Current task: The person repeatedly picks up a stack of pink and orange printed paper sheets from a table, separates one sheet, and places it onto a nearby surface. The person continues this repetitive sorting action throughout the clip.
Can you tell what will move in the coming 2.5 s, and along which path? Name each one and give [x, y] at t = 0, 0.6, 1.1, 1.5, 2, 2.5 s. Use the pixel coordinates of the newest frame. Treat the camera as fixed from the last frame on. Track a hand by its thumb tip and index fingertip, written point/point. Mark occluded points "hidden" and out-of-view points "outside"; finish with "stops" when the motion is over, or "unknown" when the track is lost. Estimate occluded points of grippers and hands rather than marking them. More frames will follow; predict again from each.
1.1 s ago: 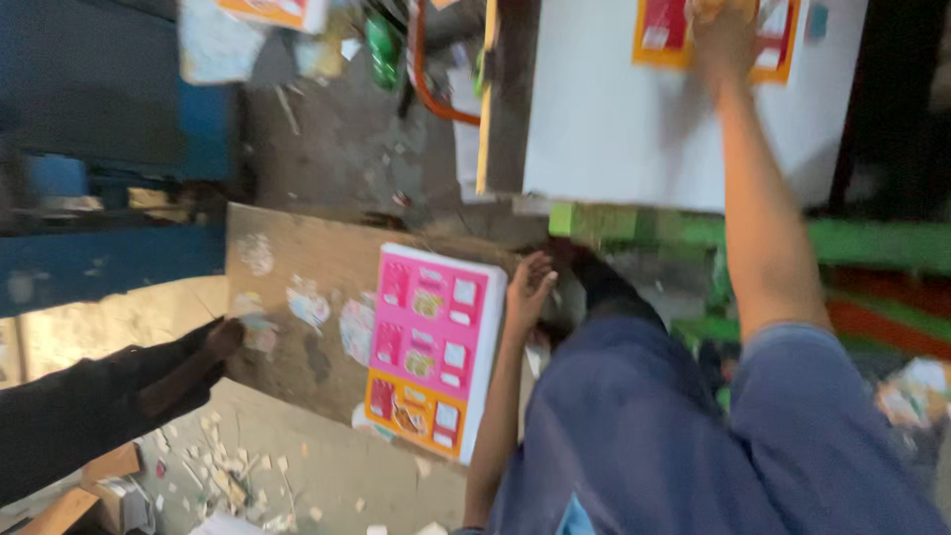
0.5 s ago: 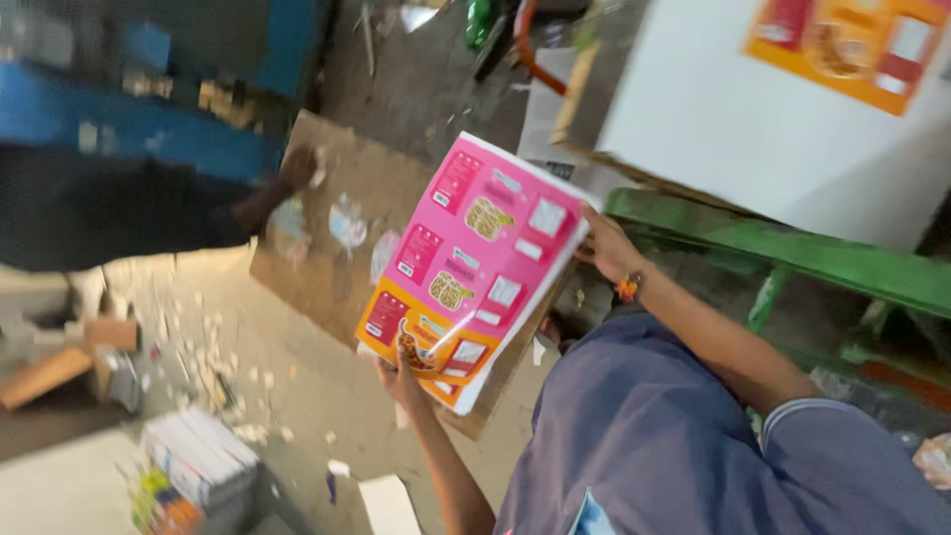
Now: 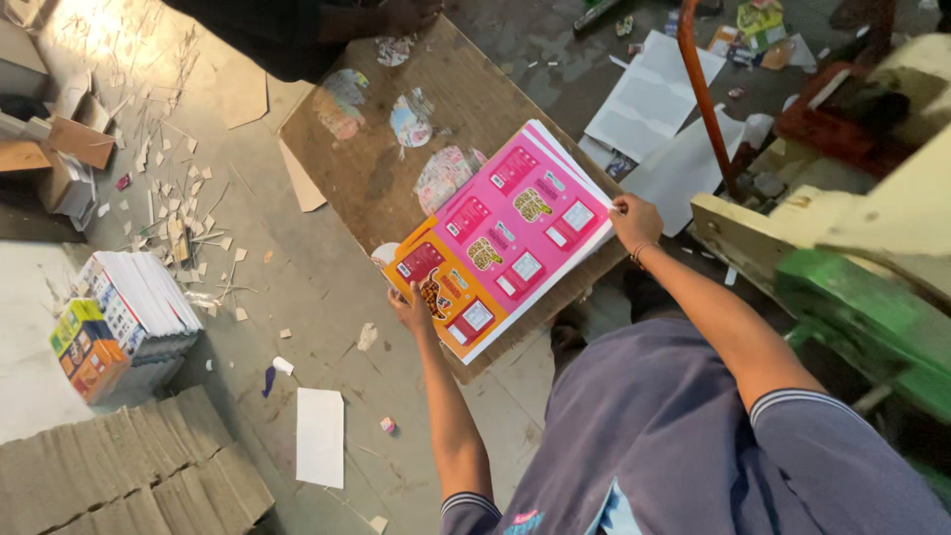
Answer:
pink and orange printed sheet: hidden hidden outside [862, 122] [548, 228] [517, 228]
left hand: [409, 264]/[377, 272] [424, 254]/[393, 259] [515, 262]/[489, 249] [700, 214]/[704, 210] [435, 302]/[425, 287] [455, 295]/[409, 301]
right hand: [601, 198]/[607, 188] [609, 203]/[617, 199] [846, 204]/[884, 181] [784, 196]/[820, 168] [685, 221]/[693, 212] [618, 203]/[628, 183]

